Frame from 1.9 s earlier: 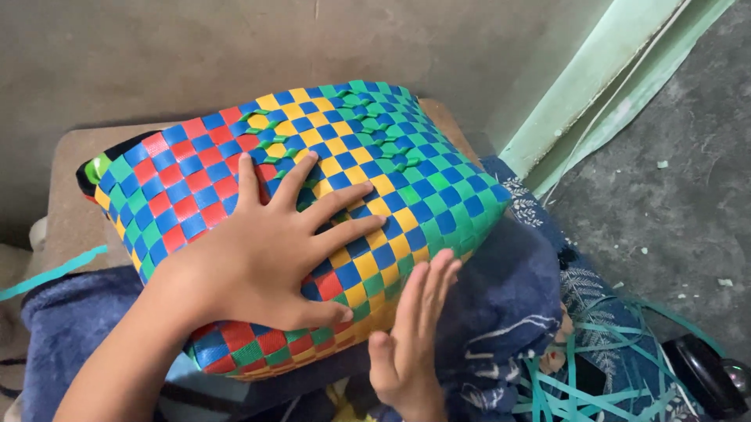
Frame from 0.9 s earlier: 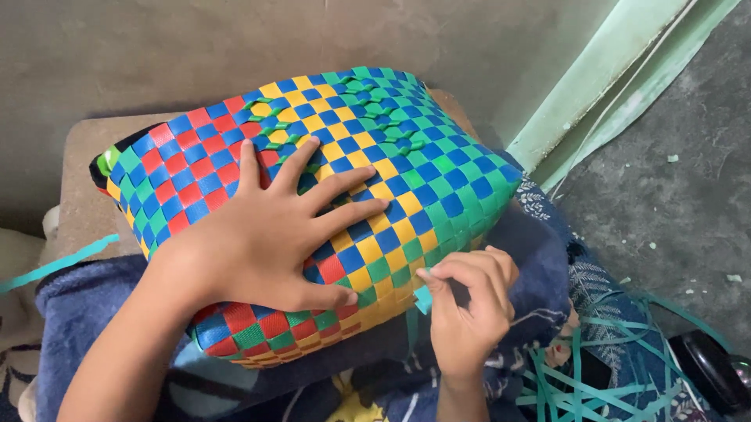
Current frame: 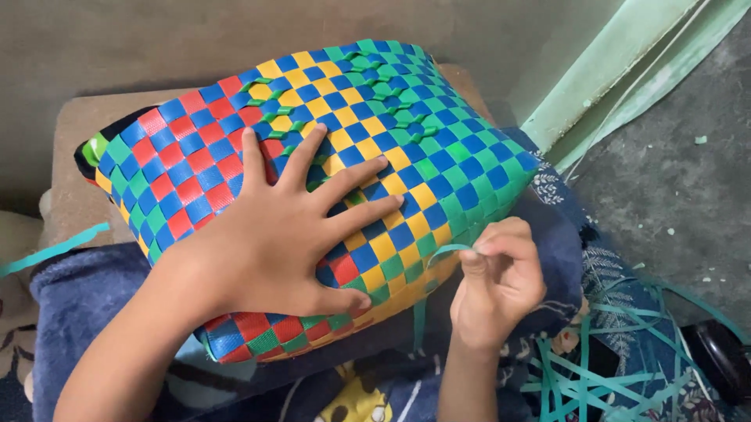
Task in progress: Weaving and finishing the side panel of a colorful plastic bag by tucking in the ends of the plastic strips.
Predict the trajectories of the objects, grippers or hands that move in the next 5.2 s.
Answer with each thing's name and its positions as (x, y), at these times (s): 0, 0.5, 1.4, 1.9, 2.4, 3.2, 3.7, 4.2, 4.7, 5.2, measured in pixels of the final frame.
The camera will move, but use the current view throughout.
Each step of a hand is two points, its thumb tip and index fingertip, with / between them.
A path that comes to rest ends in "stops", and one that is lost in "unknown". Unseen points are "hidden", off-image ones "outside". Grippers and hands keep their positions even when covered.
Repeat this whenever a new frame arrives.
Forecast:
multicolored woven plastic bag: (312, 190) (309, 191) (305, 194) (304, 197) (304, 196) (301, 193) (301, 192) (295, 189) (296, 186) (298, 184)
teal plastic strip: (441, 252) (436, 261) (423, 263) (424, 262) (422, 262) (429, 259) (426, 256) (438, 255) stops
right hand: (468, 246)/(479, 249) (452, 257)/(472, 242) (428, 270)/(428, 256) (432, 265)/(426, 251) (431, 266)/(425, 252) (429, 262)/(436, 248) (429, 262)/(427, 256) (434, 258)/(451, 251) (437, 246)/(455, 262) (443, 243)/(434, 255)

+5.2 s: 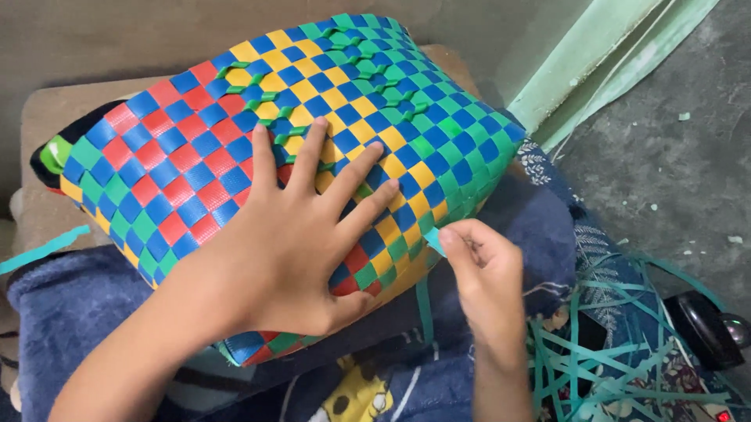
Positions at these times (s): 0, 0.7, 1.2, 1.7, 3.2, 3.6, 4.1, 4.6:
multicolored woven plastic bag: (293, 178) (294, 178) (294, 177) (292, 181) (292, 188) (293, 196) stops
teal plastic strip: (434, 241) (433, 229) (442, 231) (440, 231) (433, 216) (435, 228) (429, 204) (417, 189)
left hand: (379, 301)/(400, 183) (389, 302)/(399, 180) (390, 302)/(399, 181) (391, 302)/(399, 181) (391, 310)/(404, 185) stops
right hand: (443, 233)/(434, 244) (449, 220)/(435, 240) (436, 233)/(450, 224) (433, 229)/(446, 243) (443, 235)/(451, 194) (427, 206)/(432, 211) (425, 194)/(434, 180) (430, 204)/(429, 185)

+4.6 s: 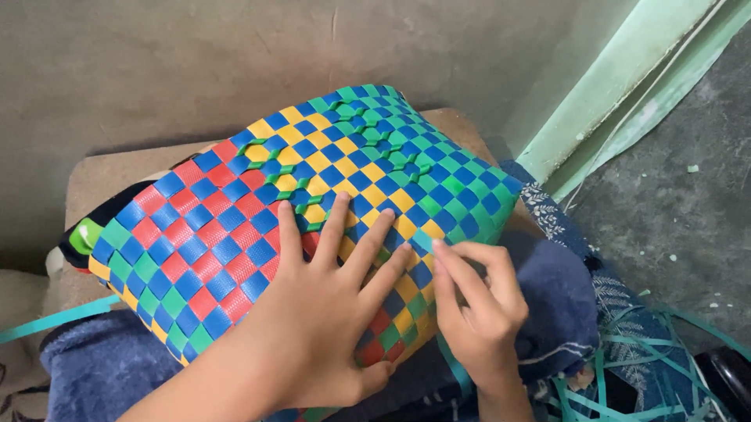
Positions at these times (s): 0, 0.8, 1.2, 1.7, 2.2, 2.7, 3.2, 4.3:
teal plastic strip: (426, 244) (434, 260) (430, 262) (431, 265) (429, 264) (441, 267) (433, 262) (445, 262)
right hand: (439, 258)/(437, 240) (444, 279)/(437, 266) (436, 262)/(430, 253) (433, 264)/(424, 250) (433, 262)/(426, 255) (429, 297)/(454, 237) (435, 293)/(435, 258) (430, 252)/(460, 269)

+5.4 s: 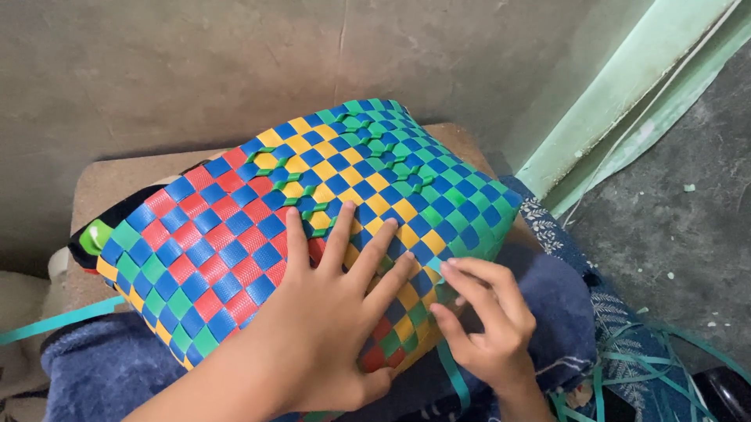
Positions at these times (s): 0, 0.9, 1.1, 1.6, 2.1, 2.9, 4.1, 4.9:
left hand: (404, 378)/(416, 255) (401, 377)/(413, 254) (404, 379)/(415, 252) (405, 374)/(416, 252) (404, 376)/(417, 253) (411, 374)/(416, 256) (402, 388)/(421, 262) (396, 393)/(421, 267)
right hand: (435, 302)/(441, 268) (420, 265)/(446, 270) (423, 255)/(447, 278) (425, 256)/(454, 279) (426, 275)/(446, 265) (426, 290)/(423, 264) (427, 265)/(398, 233) (403, 242)/(412, 247)

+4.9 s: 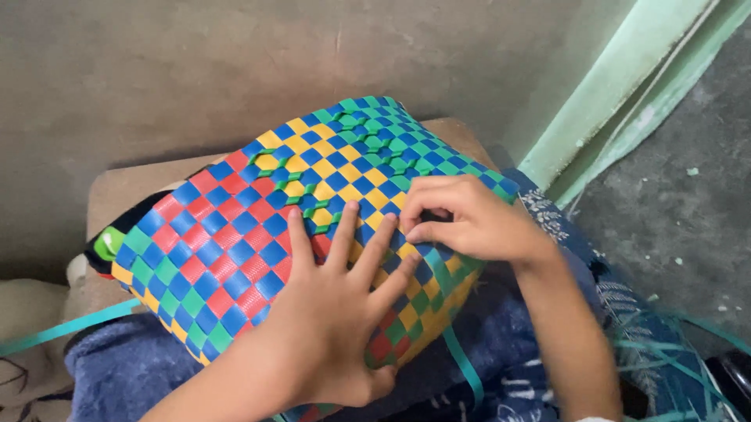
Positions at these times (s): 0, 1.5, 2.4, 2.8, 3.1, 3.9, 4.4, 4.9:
multicolored woven plastic bag: (315, 252) (312, 239) (316, 237) (314, 235) (314, 236) (313, 236) (319, 233) (319, 233)
teal plastic strip: (438, 267) (407, 223) (418, 227) (398, 221) (396, 221) (391, 216) (414, 233) (404, 230)
left hand: (400, 379)/(418, 255) (410, 360)/(413, 244) (414, 356)/(414, 241) (411, 360)/(412, 245) (411, 363)/(411, 245) (415, 359)/(409, 244) (422, 357)/(416, 245) (424, 351)/(416, 246)
right hand: (401, 232)/(410, 237) (417, 219)/(409, 220) (402, 216)/(403, 219) (406, 223)/(399, 215) (403, 223)/(400, 217) (394, 219)/(389, 214) (407, 222)/(403, 223) (411, 227)/(408, 229)

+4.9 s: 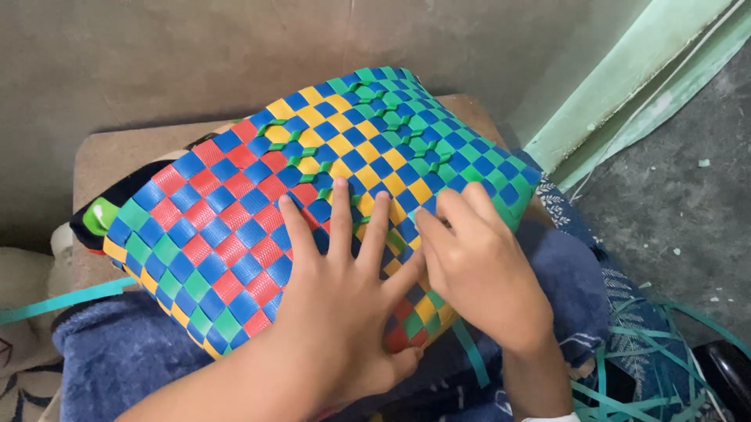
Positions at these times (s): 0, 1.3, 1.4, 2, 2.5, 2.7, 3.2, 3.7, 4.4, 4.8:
teal plastic strip: (418, 223) (445, 216) (443, 216) (437, 218) (433, 218) (424, 217) (430, 220) (427, 222) (427, 227) (429, 213)
right hand: (425, 219)/(422, 221) (450, 195)/(417, 202) (448, 190)/(418, 201) (436, 191)/(421, 204) (435, 191)/(419, 209) (425, 196)/(414, 202) (436, 194)/(416, 202) (429, 201)/(413, 204) (428, 203)/(425, 206) (443, 187)/(417, 191)

